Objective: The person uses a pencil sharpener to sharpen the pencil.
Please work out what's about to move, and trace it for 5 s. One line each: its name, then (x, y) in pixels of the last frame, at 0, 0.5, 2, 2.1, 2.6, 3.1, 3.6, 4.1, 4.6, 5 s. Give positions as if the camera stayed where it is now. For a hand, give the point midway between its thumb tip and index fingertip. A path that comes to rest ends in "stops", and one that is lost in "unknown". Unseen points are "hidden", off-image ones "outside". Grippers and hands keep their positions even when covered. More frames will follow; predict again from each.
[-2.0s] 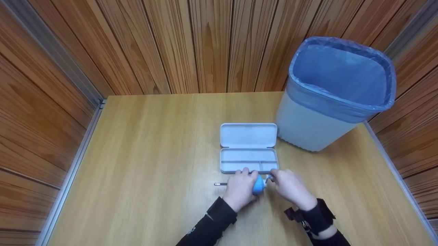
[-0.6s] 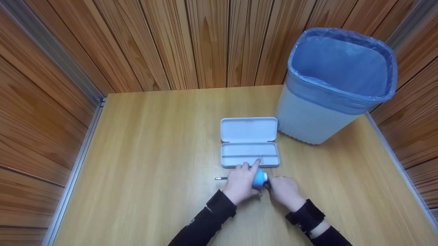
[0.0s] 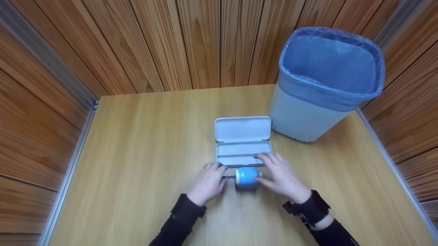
black pencil: (228, 177) (226, 178) (203, 174) (201, 170) (233, 147) (239, 147) stops
left hand: (231, 174) (220, 181) (195, 179) (194, 176) (223, 151) (229, 148) (229, 148) (227, 148) (226, 160) (235, 177)
right hand: (257, 168) (236, 179) (236, 179) (235, 179) (235, 180) (235, 180) (236, 180) (236, 179) (236, 178) (243, 177)

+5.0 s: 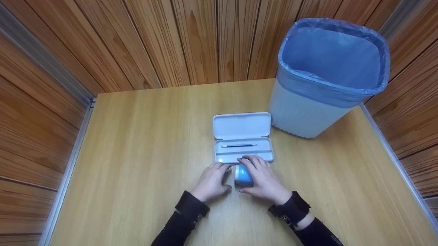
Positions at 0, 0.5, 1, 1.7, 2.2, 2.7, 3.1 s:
clear gray shavings drawer: hidden hidden (232, 177) (215, 176) (214, 176) (210, 171) (215, 142)
trash bin with blue liner: (326, 80) (326, 80) (326, 80) (326, 80) (329, 81) (334, 89) (336, 96)
left hand: (234, 176) (241, 180) (241, 180) (215, 180) (213, 179) (209, 175) (216, 146)
right hand: (242, 175) (247, 175) (247, 175) (294, 119) (336, 87) (349, 102) (353, 113)

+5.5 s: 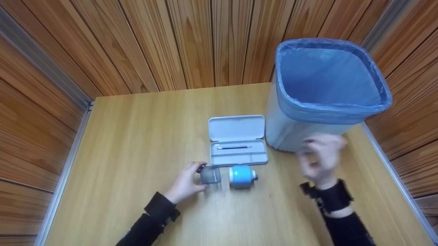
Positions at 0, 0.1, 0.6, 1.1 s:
clear gray shavings drawer: hidden (213, 177) (220, 178) (224, 178)

